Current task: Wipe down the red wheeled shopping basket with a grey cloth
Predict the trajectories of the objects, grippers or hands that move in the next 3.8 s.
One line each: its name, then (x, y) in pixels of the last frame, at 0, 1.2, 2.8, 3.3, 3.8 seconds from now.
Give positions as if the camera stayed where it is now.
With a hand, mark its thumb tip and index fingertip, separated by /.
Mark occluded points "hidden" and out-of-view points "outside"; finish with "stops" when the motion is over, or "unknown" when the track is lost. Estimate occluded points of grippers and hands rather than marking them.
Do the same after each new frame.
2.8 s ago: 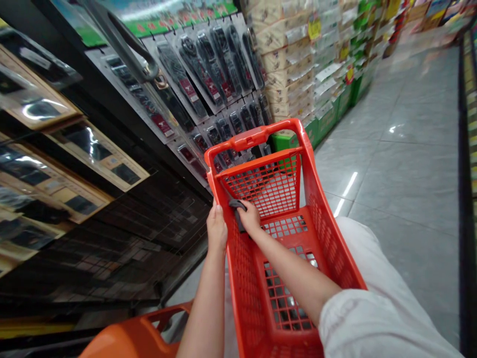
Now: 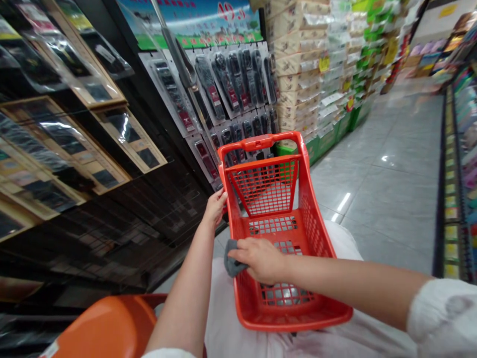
red wheeled shopping basket: (277, 233) (276, 227) (270, 226) (270, 234) (267, 228)
grey cloth: (234, 259) (247, 218) (256, 256) (245, 233) (261, 240)
left hand: (232, 192)/(232, 186) (227, 193)/(231, 190) (225, 195)/(233, 199) stops
right hand: (244, 259)/(229, 254) (244, 216)/(237, 201) (250, 248)/(250, 244) (241, 223)/(242, 222) (254, 239)/(253, 235)

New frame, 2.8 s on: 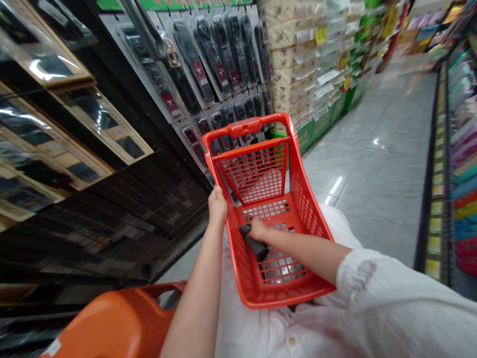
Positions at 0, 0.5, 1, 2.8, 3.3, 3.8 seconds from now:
grey cloth: (254, 243) (242, 221) (259, 227) (274, 227) (261, 232) (246, 237)
right hand: (248, 235)/(248, 231) (237, 212)/(238, 211) (251, 226)/(250, 222) (257, 239)/(256, 221) unknown

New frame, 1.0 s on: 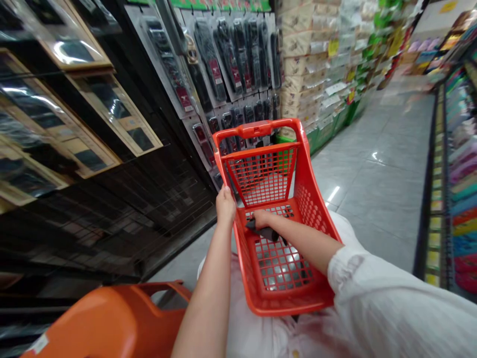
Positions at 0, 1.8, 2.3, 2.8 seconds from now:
grey cloth: (262, 230) (277, 231) (265, 235) (250, 239)
right hand: (255, 228)/(253, 224) (260, 241)/(259, 224) unknown

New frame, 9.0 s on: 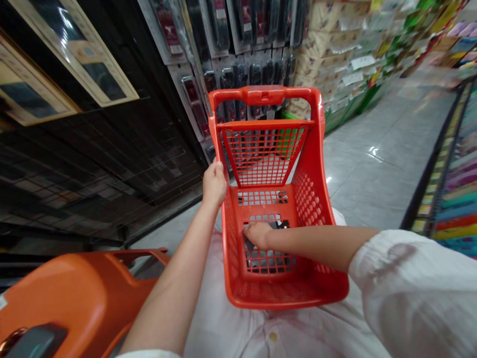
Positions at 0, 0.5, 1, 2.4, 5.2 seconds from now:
red wheeled shopping basket: (274, 201) (273, 200) (274, 199) (272, 201) (269, 182)
grey cloth: (265, 230) (276, 274) (258, 274) (266, 273) hidden
left hand: (220, 161)/(229, 162) (222, 160)/(231, 165) (222, 160)/(229, 157) (219, 162)/(227, 157) (237, 171)/(233, 159)
right hand: (257, 243)/(250, 238) (273, 281)/(262, 283) (251, 274)/(250, 265) (265, 281)/(255, 272) unknown

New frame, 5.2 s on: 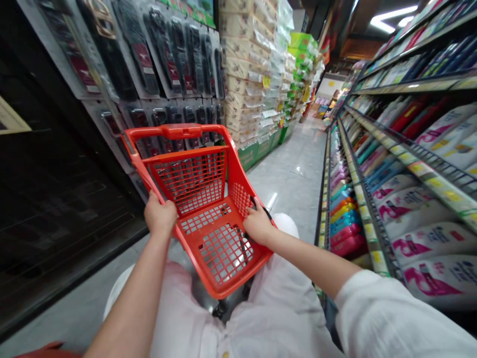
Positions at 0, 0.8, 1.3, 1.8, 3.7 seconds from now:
red wheeled shopping basket: (205, 207) (201, 210) hidden hidden (208, 225)
grey cloth: hidden (255, 201) (258, 202) (241, 183) (233, 203)

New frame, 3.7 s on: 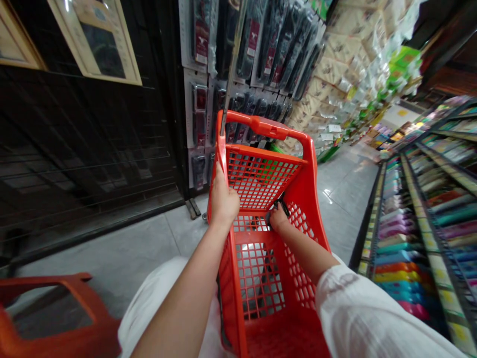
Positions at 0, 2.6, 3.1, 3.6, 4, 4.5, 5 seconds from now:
grey cloth: (277, 212) (313, 283) (292, 222) (289, 221) (276, 209) (282, 208) (288, 206)
right hand: (272, 222)/(271, 223) (308, 295)/(312, 298) (291, 232)/(288, 231) (288, 230)/(286, 229) (272, 218)/(270, 215) unknown

